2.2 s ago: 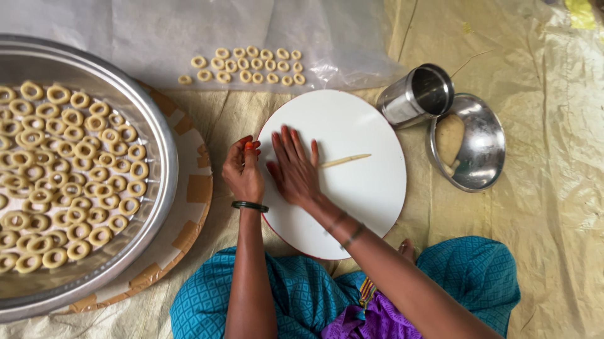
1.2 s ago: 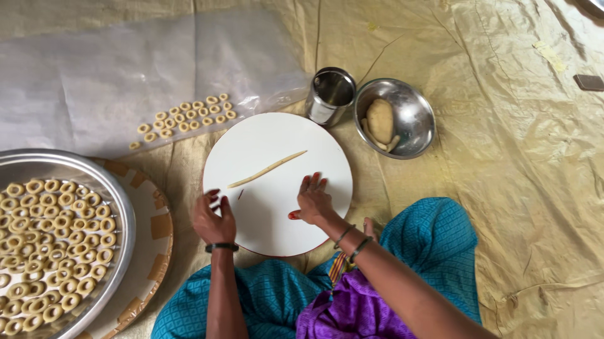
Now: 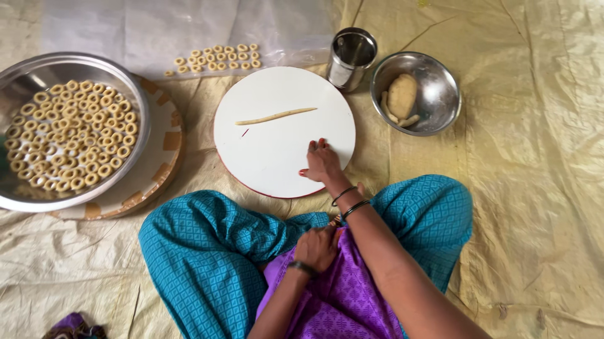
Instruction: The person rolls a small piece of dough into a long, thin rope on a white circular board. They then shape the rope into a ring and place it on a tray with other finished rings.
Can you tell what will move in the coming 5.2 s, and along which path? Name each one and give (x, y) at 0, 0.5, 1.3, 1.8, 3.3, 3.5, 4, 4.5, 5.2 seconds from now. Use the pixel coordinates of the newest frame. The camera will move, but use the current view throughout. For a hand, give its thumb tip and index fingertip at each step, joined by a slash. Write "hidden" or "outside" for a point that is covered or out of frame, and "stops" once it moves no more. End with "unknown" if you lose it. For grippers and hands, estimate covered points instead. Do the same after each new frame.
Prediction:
thin dough rope: (277, 116) (277, 116) (276, 119) (285, 137) (279, 119) (285, 134) (278, 120) (286, 132) (277, 118)
left hand: (338, 233)/(333, 231) (335, 224)/(329, 223) (300, 114)/(277, 93) (318, 175)/(295, 149) (303, 123)/(278, 103) (313, 166)/(291, 141) (300, 122)/(278, 100) (310, 166)/(290, 138) (312, 116)/(290, 93)
right hand: (296, 174)/(314, 137) (313, 164)/(315, 152) (326, 134)/(321, 130) (328, 126)/(325, 124) (334, 121)/(331, 118) stops

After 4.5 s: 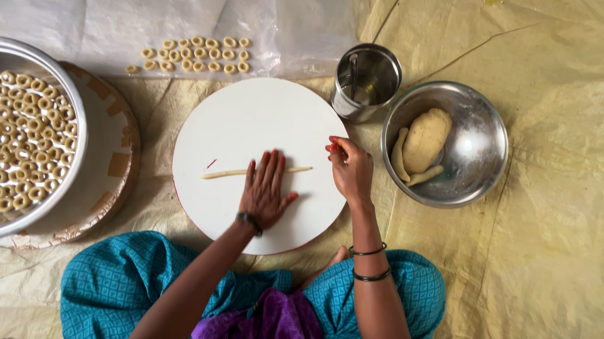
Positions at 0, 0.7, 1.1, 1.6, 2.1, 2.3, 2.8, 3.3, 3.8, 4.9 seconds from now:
thin dough rope: (257, 171) (254, 148) (260, 188) (262, 147) (271, 180) (269, 163) (271, 169) (276, 152) (273, 179) (276, 175)
left hand: (297, 192)/(280, 155) (312, 130)/(290, 97) (322, 220)/(308, 181) (328, 133)/(307, 99) (303, 192)/(278, 158) (296, 151)/(269, 120) (303, 173)/(285, 134) (309, 131)/(285, 100) (311, 200)/(296, 160) (290, 186)/(276, 151)

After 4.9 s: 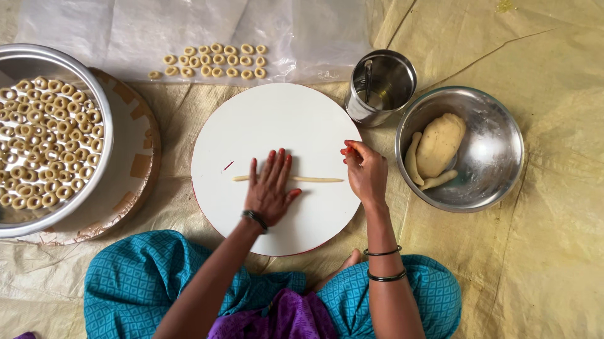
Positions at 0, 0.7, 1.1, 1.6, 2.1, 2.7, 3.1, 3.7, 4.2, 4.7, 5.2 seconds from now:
thin dough rope: (289, 178) (289, 169) (287, 181) (284, 163) (282, 183) (281, 178) (280, 182) (278, 179) (279, 159) (275, 174) (279, 148)
left hand: (303, 189)/(289, 154) (304, 172)/(285, 136) (280, 173)/(261, 138) (281, 147)/(265, 112) (274, 172)/(257, 137) (271, 173)/(255, 137) (274, 164)/(253, 130) (269, 172)/(250, 137) (272, 126)/(246, 99) (270, 168)/(251, 132) (308, 125)/(285, 94)

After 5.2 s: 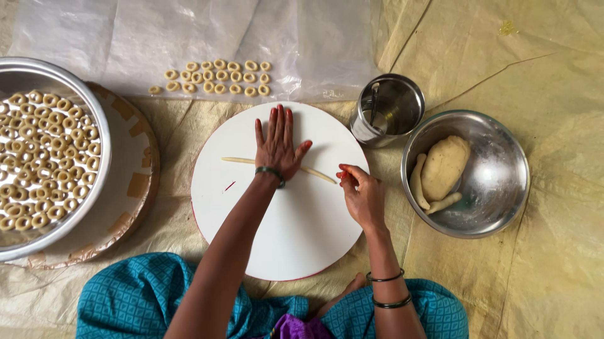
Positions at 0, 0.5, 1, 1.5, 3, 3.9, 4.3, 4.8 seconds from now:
thin dough rope: (280, 164) (273, 194) (279, 167) (272, 193) (276, 165) (280, 166) (282, 189) (280, 183)
left hand: (310, 140)/(287, 109) (302, 208)/(284, 173) (332, 144)/(308, 113) (322, 212)/(305, 175) (344, 150)/(324, 116) (346, 148)/(326, 115) (347, 201)/(327, 164) (330, 181)/(311, 146)
right hand: (344, 175)/(340, 166) (343, 169)/(341, 163) (350, 174)/(345, 164) (347, 167)/(344, 160) (354, 169)/(350, 159) (361, 166)/(358, 158) stops

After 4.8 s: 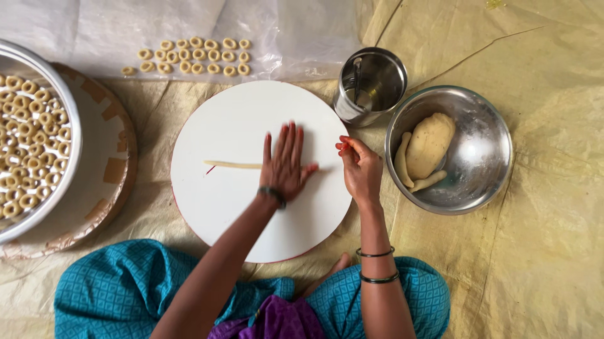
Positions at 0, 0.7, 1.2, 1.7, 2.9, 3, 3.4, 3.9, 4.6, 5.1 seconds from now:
thin dough rope: (266, 167) (264, 187) (267, 147) (265, 187) (266, 166) (267, 153) (265, 163) (266, 174) (262, 183) (264, 155)
left hand: (316, 163)/(297, 128) (307, 214)/(290, 174) (300, 121)/(276, 88) (299, 217)/(283, 176) (269, 155)/(246, 123) (269, 129)/(245, 98) (273, 156)/(259, 121) (249, 161)/(230, 127) (250, 189)/(235, 151) (254, 125)/(232, 93)

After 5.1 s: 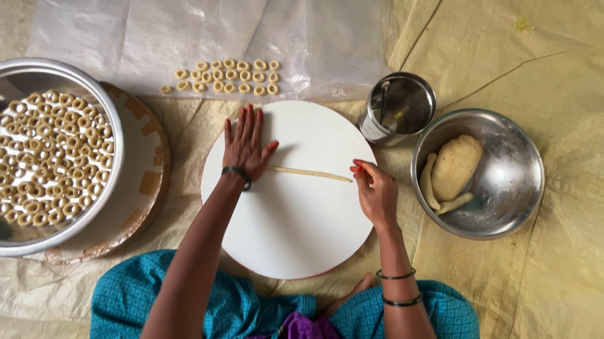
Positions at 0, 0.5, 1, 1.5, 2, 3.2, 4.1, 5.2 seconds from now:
thin dough rope: (286, 170) (281, 191) (287, 169) (280, 192) (282, 167) (280, 164) (280, 164) (280, 170)
left hand: (278, 141)/(258, 109) (273, 188)/(254, 151) (318, 143)/(294, 114) (310, 205)/(298, 169) (335, 149)/(312, 118) (345, 150)/(328, 116) (349, 142)/(328, 110) (325, 142)/(304, 110)
right hand: (357, 169)/(354, 161) (354, 167)/(350, 160) (355, 166)/(352, 159) (353, 163)/(350, 156) (357, 164)/(354, 157) (366, 160)/(363, 152) (365, 162)/(362, 152) (361, 163)/(357, 154)

